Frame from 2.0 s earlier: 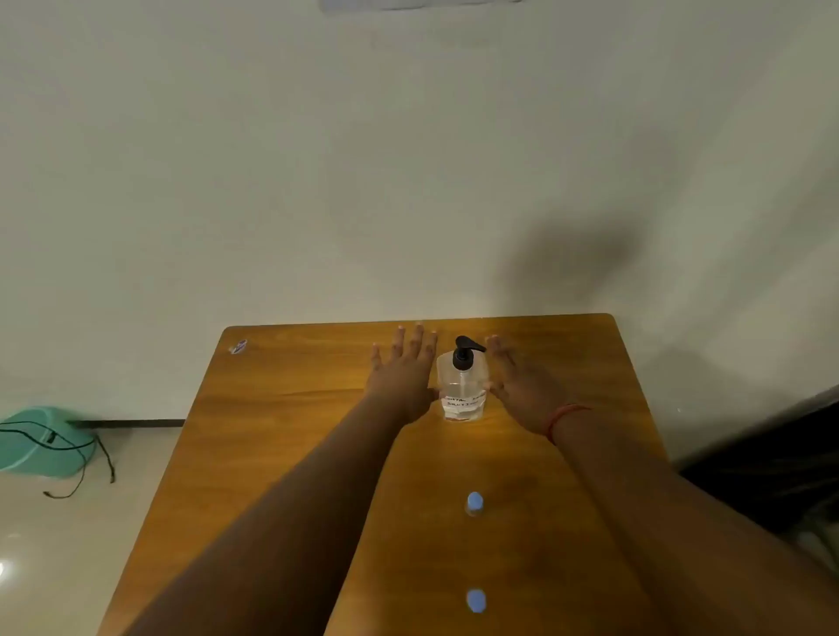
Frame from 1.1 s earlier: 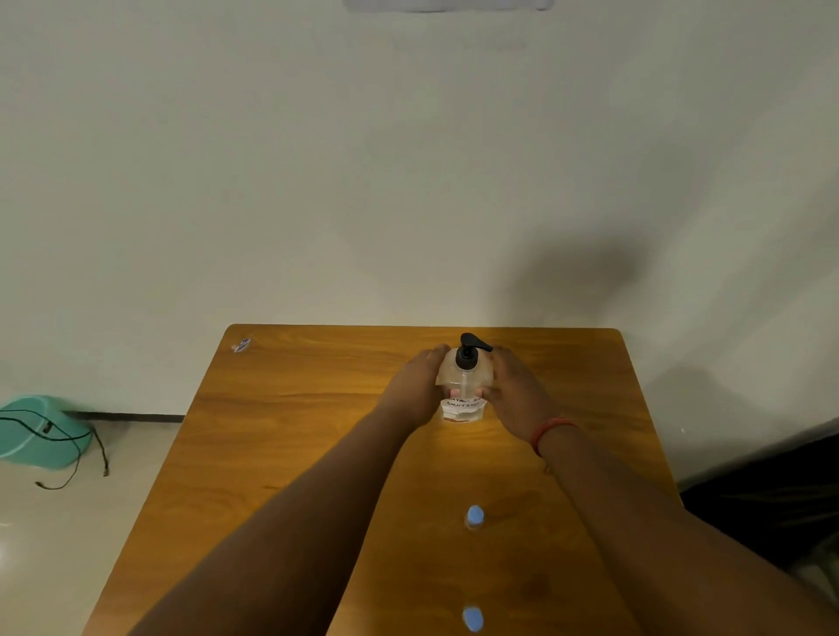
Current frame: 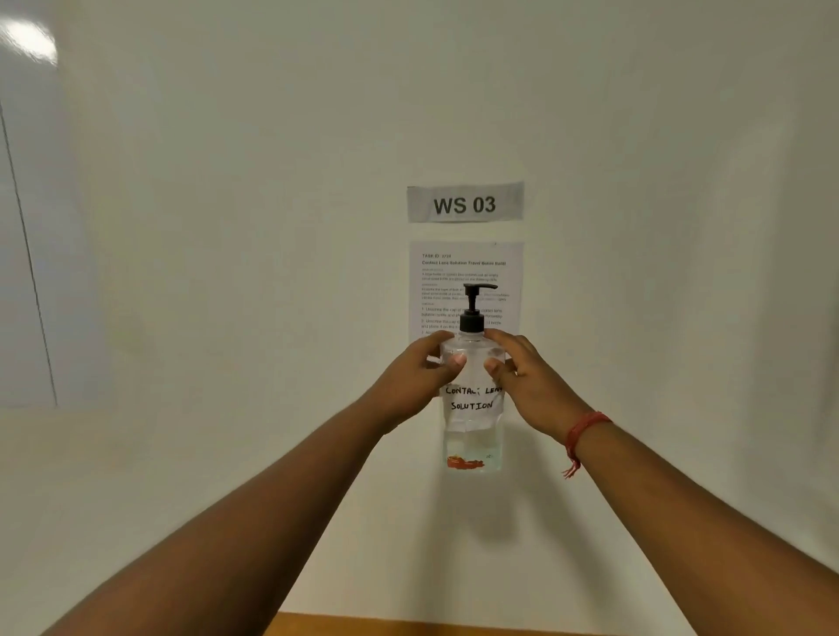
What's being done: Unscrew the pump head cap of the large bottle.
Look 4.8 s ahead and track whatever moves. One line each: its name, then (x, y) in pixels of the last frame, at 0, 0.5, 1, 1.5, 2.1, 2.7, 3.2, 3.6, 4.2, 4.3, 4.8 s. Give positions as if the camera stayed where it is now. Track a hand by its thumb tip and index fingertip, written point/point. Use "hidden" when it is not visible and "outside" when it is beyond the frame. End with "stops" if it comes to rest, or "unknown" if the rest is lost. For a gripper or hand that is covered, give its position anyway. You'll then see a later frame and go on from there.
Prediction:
large clear labeled bottle: (472, 404) (476, 367) (493, 379) (495, 381) (491, 381) (491, 379) (490, 375) stops
black pump head with tube: (472, 316) (472, 267) (491, 269) (496, 267) (489, 264) (488, 264) (487, 259) (485, 256) (487, 251) stops
left hand: (465, 352)/(463, 338) (471, 303)/(463, 288) (489, 307)/(480, 294) (493, 303)/(484, 289) (483, 304)/(482, 287) (485, 301)/(482, 286) (485, 297)/(479, 281) (485, 296)/(478, 280) stops
right hand: (490, 356)/(482, 326) (491, 306)/(483, 283) (491, 269)/(481, 287) (488, 268)/(481, 276) (492, 262)/(471, 266) (487, 261)/(479, 272) (487, 258)/(477, 266) (484, 254)/(483, 264) (487, 251)/(481, 259) stops

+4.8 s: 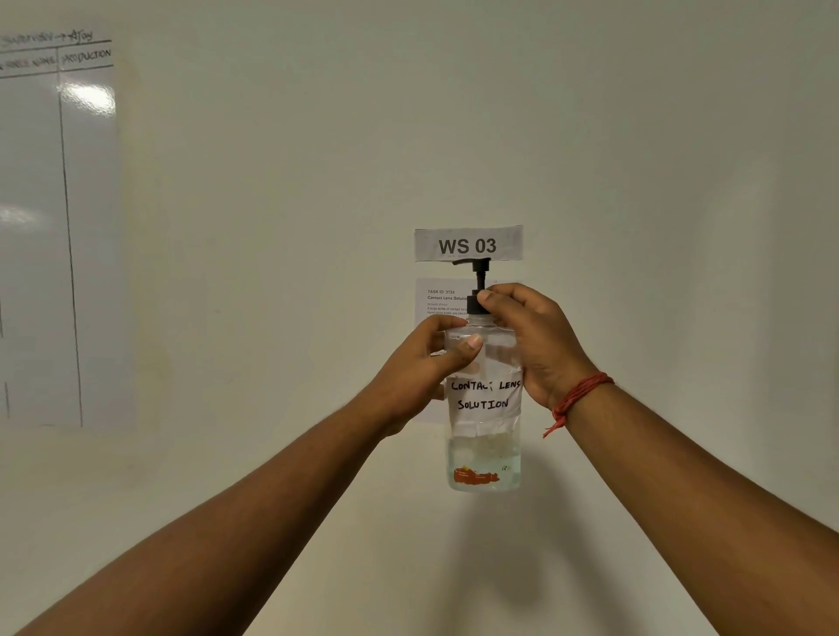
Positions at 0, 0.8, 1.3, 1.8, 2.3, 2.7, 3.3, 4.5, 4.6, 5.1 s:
right hand: (483, 294)/(475, 299) (484, 284)/(476, 290) (489, 288)/(476, 292) (495, 294)/(476, 297) (492, 295)/(477, 300) (498, 297)/(473, 301) (488, 300)/(471, 303) (490, 307)/(470, 309) (492, 307)/(470, 307) (479, 313)/(470, 313)

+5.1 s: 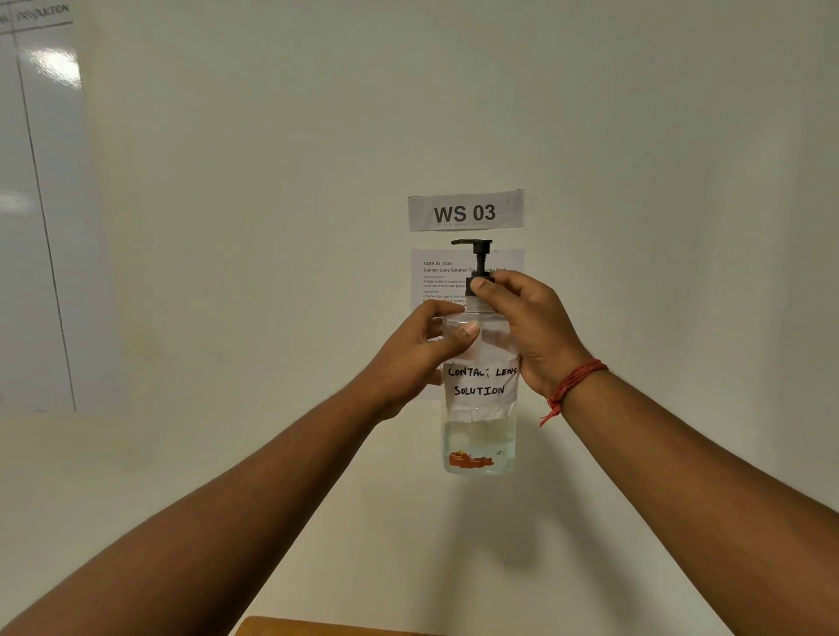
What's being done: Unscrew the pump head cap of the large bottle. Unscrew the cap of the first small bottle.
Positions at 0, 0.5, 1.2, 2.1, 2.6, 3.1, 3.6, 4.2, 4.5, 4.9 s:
large clear labeled bottle: (480, 391) (472, 419) (459, 468) (459, 515) (478, 631) outside outside outside stops
black pump head with tube: (480, 277) (495, 267) (541, 255) (560, 460) outside outside outside outside outside outside
left hand: (478, 325)/(465, 311) (477, 363)/(463, 347) (458, 434)/(447, 404) (455, 495)/(444, 460) (473, 616)/(462, 572) outside outside outside outside outside
right hand: (477, 283)/(467, 284) (488, 269)/(481, 267) (540, 259)/(537, 251) (556, 461)/(552, 450) outside outside outside outside outside outside

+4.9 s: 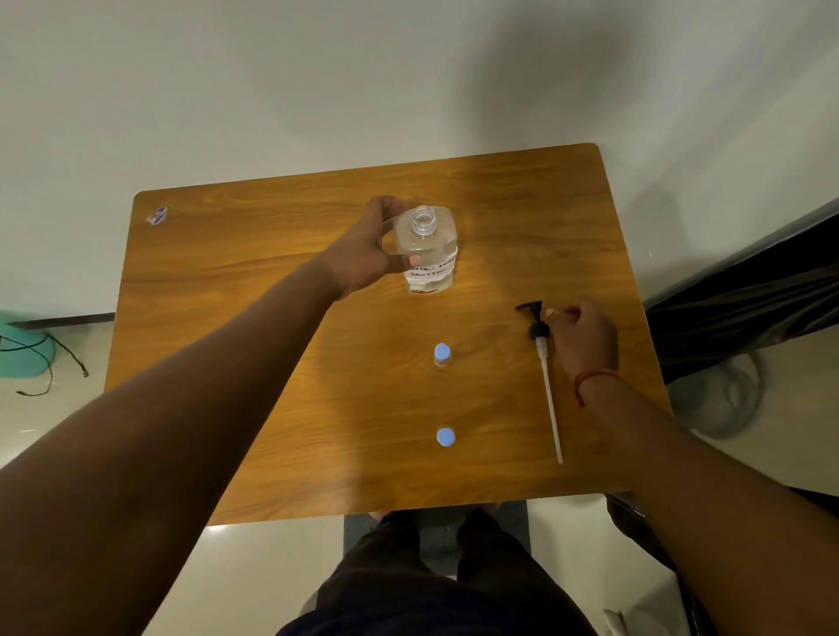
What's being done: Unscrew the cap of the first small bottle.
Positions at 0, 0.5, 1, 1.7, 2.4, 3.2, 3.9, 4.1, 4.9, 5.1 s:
small clear bottle: (443, 361) (443, 361) (436, 359) (436, 267) hidden hidden hidden hidden hidden hidden
small blue cap: (443, 351) (443, 351) (437, 349) (439, 229) hidden hidden hidden hidden hidden hidden
left hand: (418, 265)/(403, 211) (385, 322)/(379, 304) (431, 359)/(434, 328) (437, 244)/(447, 228) unknown
right hand: (551, 307)/(561, 308) (455, 357)/(450, 332) (439, 356)/(438, 337) (452, 228)/(438, 206) unknown

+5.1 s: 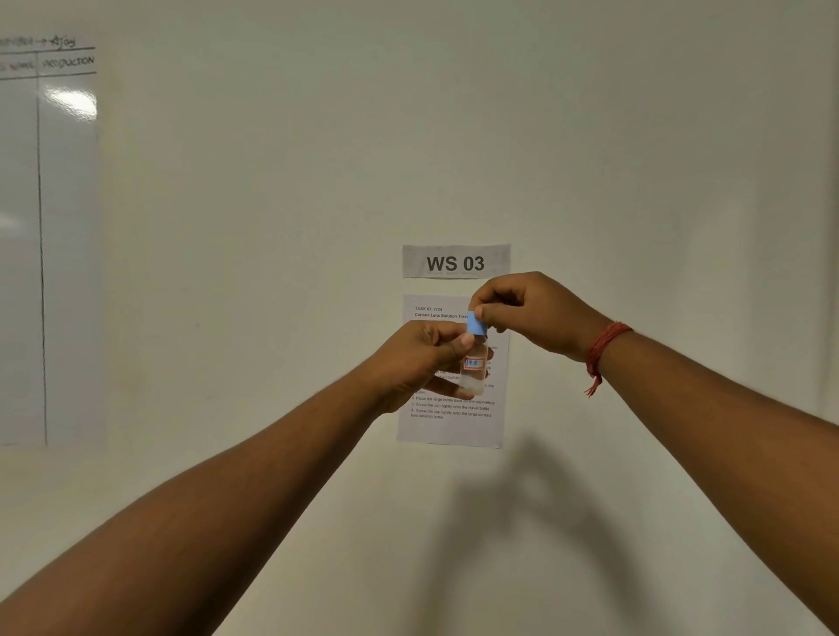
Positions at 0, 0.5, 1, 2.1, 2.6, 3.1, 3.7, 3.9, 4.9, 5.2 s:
small blue cap: (476, 324) (471, 327) (467, 330) (467, 335) (468, 333) (467, 331) (468, 332) (467, 334) stops
left hand: (472, 335)/(489, 341) (468, 338)/(485, 344) (465, 340)/(479, 347) (466, 345)/(479, 351) (466, 345)/(481, 352) (465, 344)/(479, 353) (466, 345)/(481, 352) (466, 347)/(480, 354) (467, 352)/(480, 359) (465, 354)/(479, 360)
right hand: (478, 308)/(472, 313) (473, 312)/(474, 312) (460, 316)/(469, 312) (460, 315)/(465, 300) (465, 314)/(468, 303) (470, 316)/(467, 301) (476, 321)/(469, 302) (467, 319)/(470, 304) (474, 328)/(469, 311) (470, 327)/(470, 311)

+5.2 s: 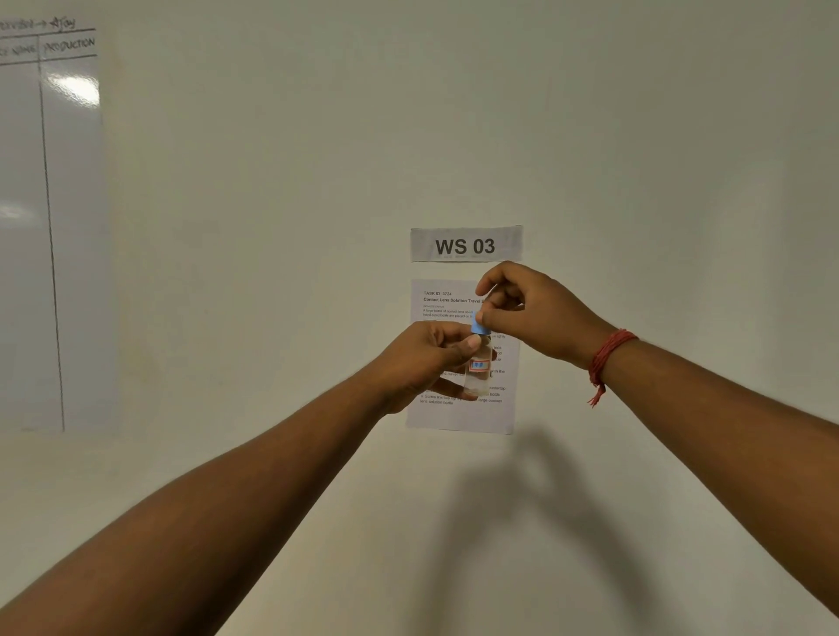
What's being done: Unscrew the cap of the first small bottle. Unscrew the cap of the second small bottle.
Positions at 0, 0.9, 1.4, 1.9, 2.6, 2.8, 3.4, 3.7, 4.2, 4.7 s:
small clear bottle: (478, 366) (477, 439) (478, 605) outside outside outside outside outside outside hidden
small blue cap: (480, 324) (497, 394) (520, 570) outside outside outside outside outside outside outside
left hand: (477, 338)/(491, 345) (473, 420)/(481, 414) (469, 594)/(480, 585) outside outside outside outside outside outside outside
right hand: (482, 311)/(481, 294) (501, 390)/(502, 383) (521, 572)/(518, 562) outside outside outside outside outside outside outside

